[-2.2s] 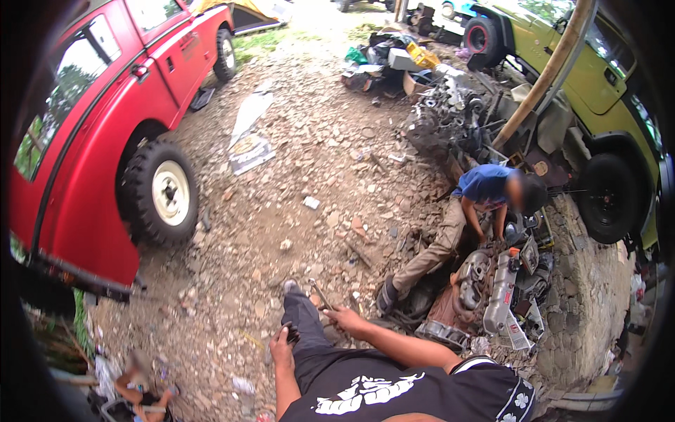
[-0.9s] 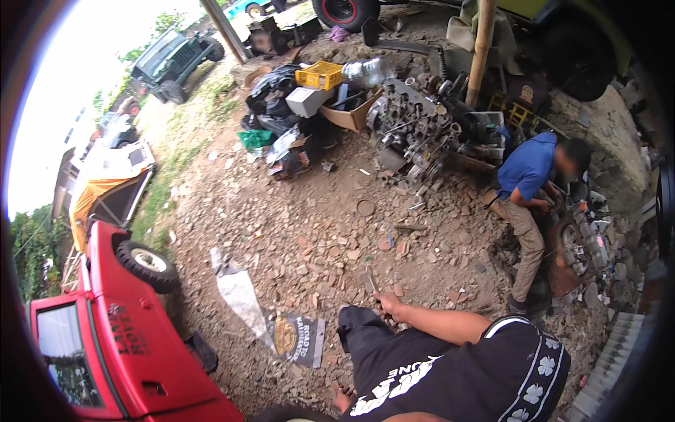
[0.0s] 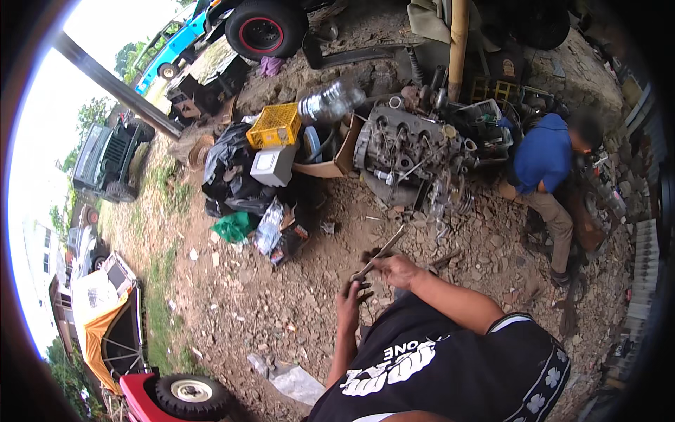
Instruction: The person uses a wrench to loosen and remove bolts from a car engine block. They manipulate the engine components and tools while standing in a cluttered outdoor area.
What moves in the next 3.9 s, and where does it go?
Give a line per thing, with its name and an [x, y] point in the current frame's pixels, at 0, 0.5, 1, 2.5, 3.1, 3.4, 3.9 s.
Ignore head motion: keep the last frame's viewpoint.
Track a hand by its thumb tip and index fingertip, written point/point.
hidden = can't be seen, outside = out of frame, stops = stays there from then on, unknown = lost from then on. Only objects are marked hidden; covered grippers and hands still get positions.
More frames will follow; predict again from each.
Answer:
long steel open-end wrench: [379, 254] [369, 199] [413, 177] [394, 104] [385, 92] stops
left hand: [359, 280]/[363, 274] [352, 202]/[352, 198] [381, 113]/[381, 120] [384, 106]/[384, 111] [381, 103]/[382, 108] [381, 103]/[382, 108] [375, 101]/[381, 112]
right hand: [379, 259]/[374, 253] [398, 202]/[406, 196] [410, 178]/[415, 182] [398, 98]/[394, 103] [383, 79]/[384, 84] [375, 81]/[379, 86] [377, 75]/[380, 83]

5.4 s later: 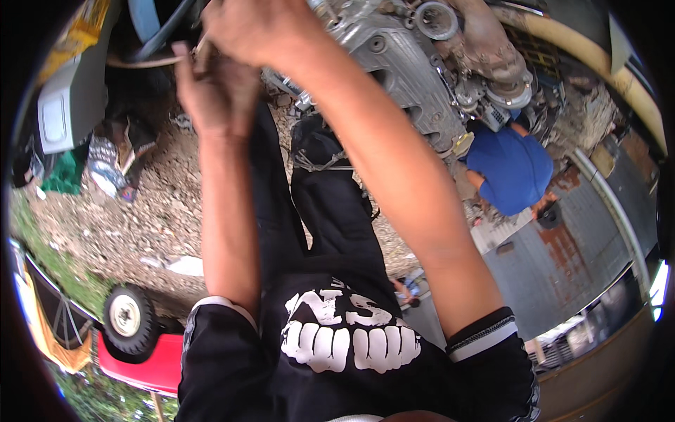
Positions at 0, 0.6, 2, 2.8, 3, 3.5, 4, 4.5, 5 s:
long steel open-end wrench: [205, 44] [286, 64] hidden [401, 117] [399, 119] [407, 109] [411, 87] [410, 74] [390, 58]
left hand: [173, 50]/[220, 21] [177, 67]/[207, 46] [262, 98]/[276, 85] [359, 104]/[352, 94] [357, 102]/[351, 94] [355, 99]/[351, 92] [355, 99]/[348, 94] [352, 99]/[348, 99] [336, 109]/[358, 130]
right hand: [216, 4]/[236, 13] [197, 65]/[203, 66] outside [472, 132]/[471, 141] [457, 134]/[458, 142] [479, 112]/[478, 125] [504, 59]/[497, 72] [503, 22]/[496, 39] outside

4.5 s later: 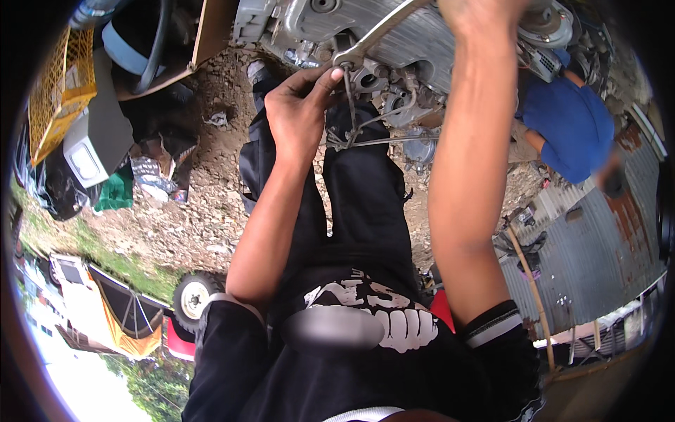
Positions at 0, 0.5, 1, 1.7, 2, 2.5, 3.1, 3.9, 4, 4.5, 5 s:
long steel open-end wrench: [388, 23] [332, 13] [263, 74] [318, 105] [341, 106] [308, 135] [416, 114] [398, 85] [399, 84] [395, 95] [390, 102]
left hand: [337, 71]/[338, 71] [330, 84]/[368, 101] [335, 94]/[361, 104] [281, 178]/[286, 172] [263, 136]/[267, 124] [302, 111]/[303, 102] [340, 97]/[329, 80] [331, 68]/[325, 63] [334, 65]/[329, 63] [340, 66]/[334, 62] [345, 62]/[338, 61]

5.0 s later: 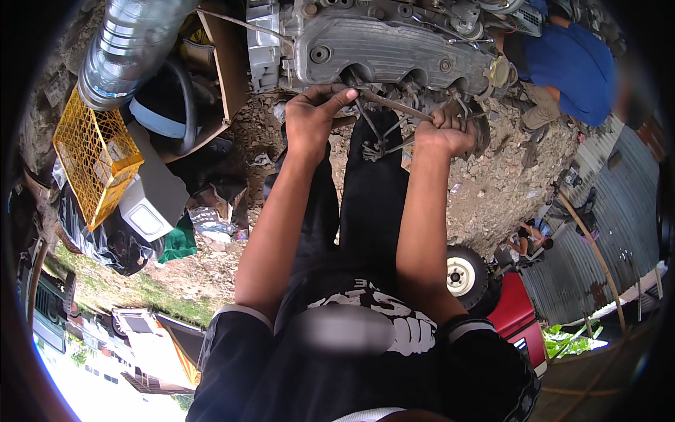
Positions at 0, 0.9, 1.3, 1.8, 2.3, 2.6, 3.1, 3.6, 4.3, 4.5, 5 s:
long steel open-end wrench: [404, 109] [387, 60] [278, 110] [326, 126] [353, 136] [336, 157] [335, 161] [299, 131] [298, 96] [299, 86] [297, 95]
left hand: [353, 91]/[348, 91] [351, 107]/[355, 105] [236, 170]/[244, 153] [340, 130]/[317, 122] [348, 111]/[362, 115] [327, 141]/[332, 141] [336, 92]/[332, 86] [372, 27]/[370, 11] [371, 25]/[368, 10] [371, 27]/[365, 12] [369, 32]/[364, 17]
right hand: [470, 123]/[460, 132] outside/[448, 22] [197, 145]/[218, 152] [291, 183]/[290, 179] [346, 177]/[344, 165] [343, 181]/[347, 174] [331, 157]/[316, 156] [304, 127]/[285, 134] [294, 94]/[275, 94] [294, 85]/[272, 79] [300, 93]/[275, 91]

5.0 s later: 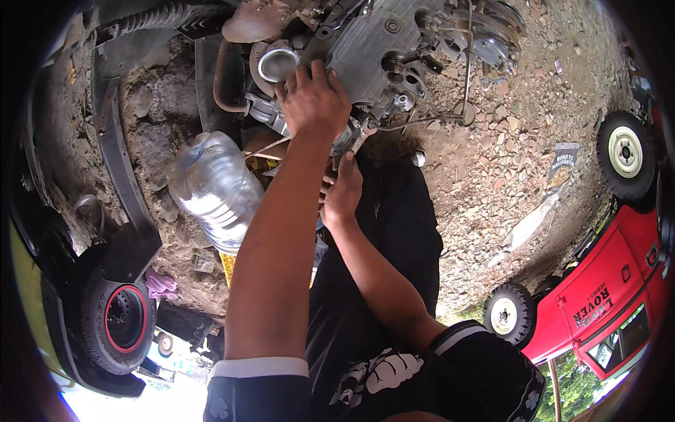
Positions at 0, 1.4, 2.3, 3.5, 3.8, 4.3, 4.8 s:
long steel open-end wrench: [350, 154] [381, 166] [348, 153] [357, 148] [382, 137] [384, 146] [360, 154]
left hand: [331, 74]/[318, 68] [325, 70]/[312, 62] [319, 68]/[305, 59] [315, 68]/[303, 61] unknown
right hand: [349, 152]/[336, 166] [382, 159]/[371, 176] [348, 153]/[333, 168] [353, 151]/[347, 155] [375, 142]/[372, 139] [383, 153]/[385, 161] [357, 153]/[355, 158]

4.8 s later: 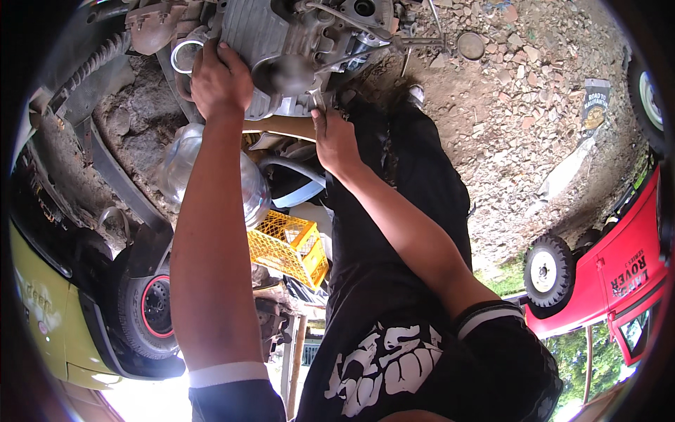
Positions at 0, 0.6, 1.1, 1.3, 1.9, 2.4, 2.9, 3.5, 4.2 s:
long steel open-end wrench: [322, 110] [366, 65] [359, 73] [368, 91] [438, 90] [392, 81] [357, 17] [365, 26] [370, 120]
left hand: [223, 44]/[218, 41] [225, 41]/[219, 37] [223, 44]/[217, 40] [219, 47]/[213, 42] [215, 55]/[207, 52] [215, 58]/[209, 54] [220, 60]/[214, 53] [224, 62]/[218, 52] [226, 53]/[221, 46]
right hand: [315, 110]/[320, 116] [359, 66]/[361, 73] [352, 70]/[352, 69] [370, 104]/[370, 101] [443, 104]/[429, 104] [404, 91]/[400, 98] [365, 14]/[373, 24] [374, 24]/[384, 31] [377, 121]/[374, 122]

